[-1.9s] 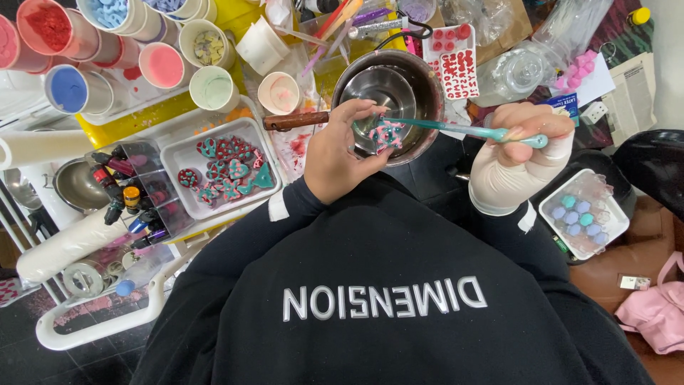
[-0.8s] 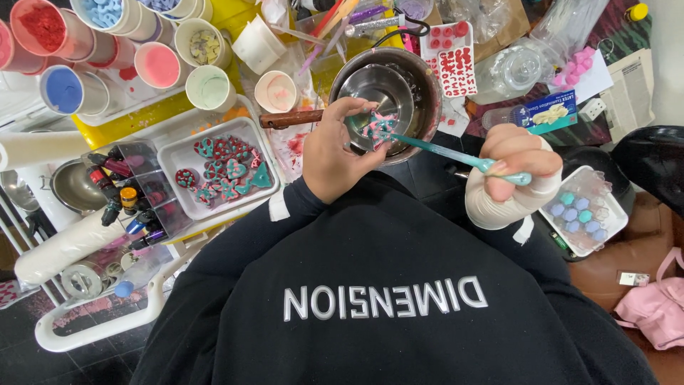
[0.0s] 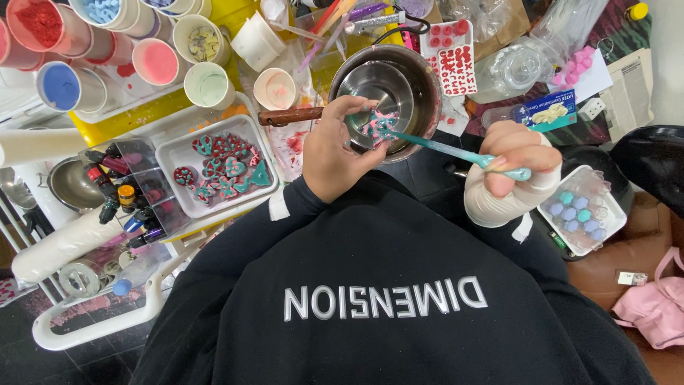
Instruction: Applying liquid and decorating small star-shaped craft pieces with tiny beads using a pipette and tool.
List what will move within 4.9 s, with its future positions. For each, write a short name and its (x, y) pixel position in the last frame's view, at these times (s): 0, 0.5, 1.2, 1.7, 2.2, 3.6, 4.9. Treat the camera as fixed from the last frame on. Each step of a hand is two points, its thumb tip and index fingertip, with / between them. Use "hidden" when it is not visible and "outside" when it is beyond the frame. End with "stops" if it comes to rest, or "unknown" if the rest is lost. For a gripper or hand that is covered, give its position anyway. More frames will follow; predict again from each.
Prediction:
teal plastic pipette: (462, 154) (457, 157) (475, 145) (463, 148) (462, 149) (435, 112) (426, 104)
pink and teal star-shaped piece: (382, 126) (381, 126) (385, 132) (385, 133) (388, 133) (358, 134) (304, 163)
left hand: (387, 141)/(358, 97) (387, 141)/(357, 96) (390, 149)/(362, 101) (391, 150)/(365, 100) (390, 151)/(364, 102) (366, 150)/(340, 109) (319, 174)/(283, 142)
right hand: (490, 189)/(505, 162) (483, 197)/(499, 169) (517, 178)/(537, 151) (498, 173)/(514, 153) (493, 175)/(511, 154) (459, 119)/(473, 111) (437, 107)/(454, 108)

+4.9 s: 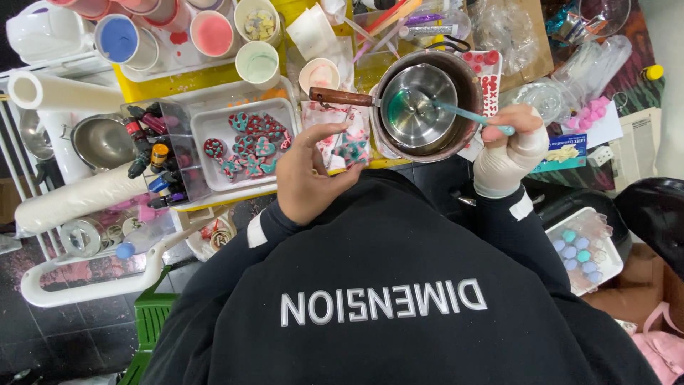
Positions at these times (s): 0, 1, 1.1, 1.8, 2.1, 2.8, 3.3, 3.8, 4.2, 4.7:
teal plastic pipette: (470, 115) (434, 120) (442, 119) (437, 117) (439, 118) (449, 111) (447, 111) (460, 106) (453, 100) (453, 100)
pink and teal star-shaped piece: (349, 149) (217, 131) (217, 130) (215, 122) (216, 122) stops
left hand: (358, 163)/(333, 126) (234, 139)/(203, 118) (233, 138)/(199, 116) (224, 131)/(195, 105) (209, 130)/(196, 111) (275, 137)/(274, 121) (354, 172)/(364, 160) (395, 164)/(409, 162) (403, 171)/(429, 173) (421, 190)/(430, 182)
right hand: (481, 119)/(497, 123) (476, 129)/(487, 119) (482, 129)/(491, 120) (483, 128)/(491, 120) (481, 128)/(491, 120) (476, 119)/(481, 114) (468, 119)/(476, 109) (461, 120)/(490, 98) (432, 144)/(437, 110) (413, 144)/(421, 137)

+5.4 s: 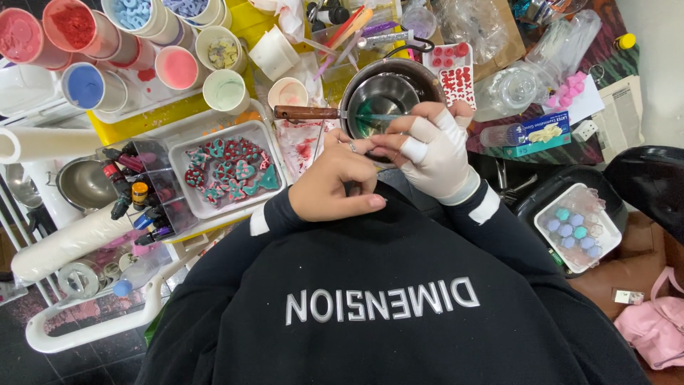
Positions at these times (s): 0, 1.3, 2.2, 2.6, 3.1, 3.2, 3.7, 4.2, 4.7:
left hand: (381, 207)/(351, 201) (390, 212)/(362, 194) (389, 204)/(363, 188) (391, 205)/(366, 190) (348, 175)/(365, 149) (337, 161)/(360, 121) (343, 163)/(365, 106) (300, 115)/(340, 88) (311, 114)/(355, 101)
right hand: (378, 153)/(379, 137) (385, 146)/(380, 132) (387, 147)/(386, 137) (384, 136)/(392, 130) (401, 128)/(382, 117) (397, 128)/(382, 117) (389, 141)/(383, 133) (388, 145)/(394, 133) (379, 141)/(374, 124)

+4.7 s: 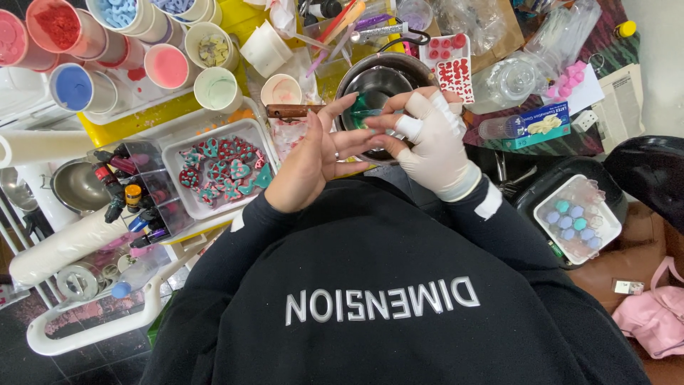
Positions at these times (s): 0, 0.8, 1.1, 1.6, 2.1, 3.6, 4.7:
left hand: (306, 113)/(351, 98) (304, 136)/(325, 89) (272, 122)/(302, 83) (281, 134)/(319, 83) (308, 152)/(326, 84) (308, 128)/(306, 73) (297, 149)/(299, 144)
right hand: (377, 139)/(371, 122) (386, 117)/(396, 108) (386, 127)/(384, 121) (366, 146)/(368, 128) (384, 139)/(390, 134) (380, 131)/(372, 119) (411, 117)/(433, 76)

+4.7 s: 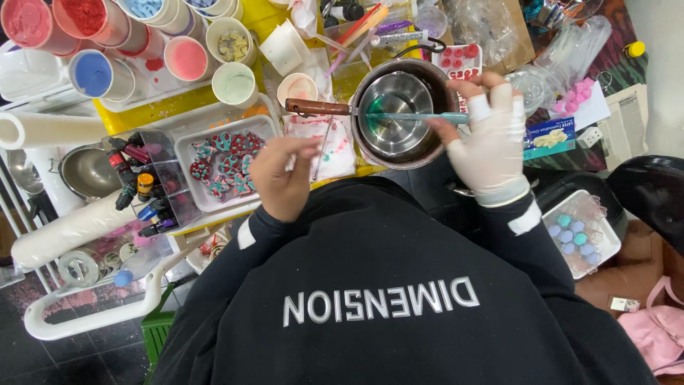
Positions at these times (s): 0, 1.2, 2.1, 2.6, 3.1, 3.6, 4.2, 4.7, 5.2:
teal plastic pipette: (421, 117) (433, 121) (455, 134) (445, 136) (447, 127) (442, 122) (434, 122) stops
left hand: (312, 146)/(315, 141) (309, 119)/(301, 109) (310, 133)/(302, 129) (312, 137)/(303, 132) (316, 140)/(306, 135) (315, 140)/(304, 135) (318, 142)/(309, 141) stops
right hand: (427, 121)/(453, 82) (458, 130)/(464, 125) (482, 145)/(493, 148) (487, 146)/(492, 143) (497, 136)/(502, 134) (476, 126)/(472, 120) (464, 130)/(458, 125) stops

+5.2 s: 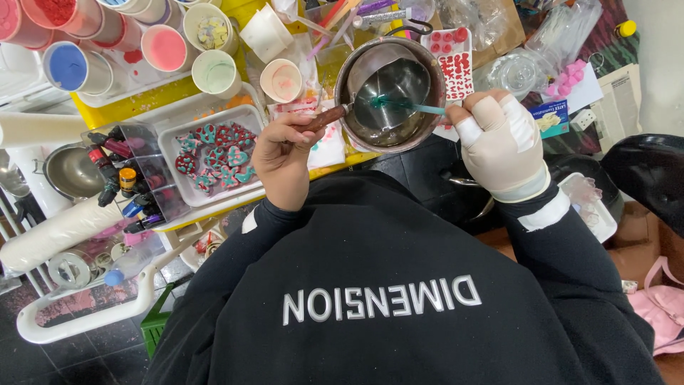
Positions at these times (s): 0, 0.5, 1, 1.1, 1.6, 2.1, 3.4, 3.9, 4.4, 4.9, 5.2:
teal plastic pipette: (427, 108) (433, 106) (424, 109) (423, 109) (434, 104) (450, 106) (462, 99) (450, 92) stops
left hand: (311, 134)/(302, 136) (313, 134)/(303, 136) (313, 134)/(304, 137) (313, 134)/(304, 135) (313, 134)/(303, 136) (306, 124)/(295, 121) (292, 104)/(284, 85) (286, 124)/(279, 108) (299, 130)/(290, 113) (301, 129)/(292, 113) (264, 126)/(249, 108)
right hand: (459, 118)/(451, 107) (467, 120)/(456, 104) (447, 122)/(449, 106) (447, 122)/(450, 105) (457, 112)/(459, 101) (476, 115)/(479, 103) (504, 100)/(493, 89) (492, 89)/(485, 83) (492, 85)/(483, 81) (506, 86)/(495, 81) (498, 83)/(489, 79)

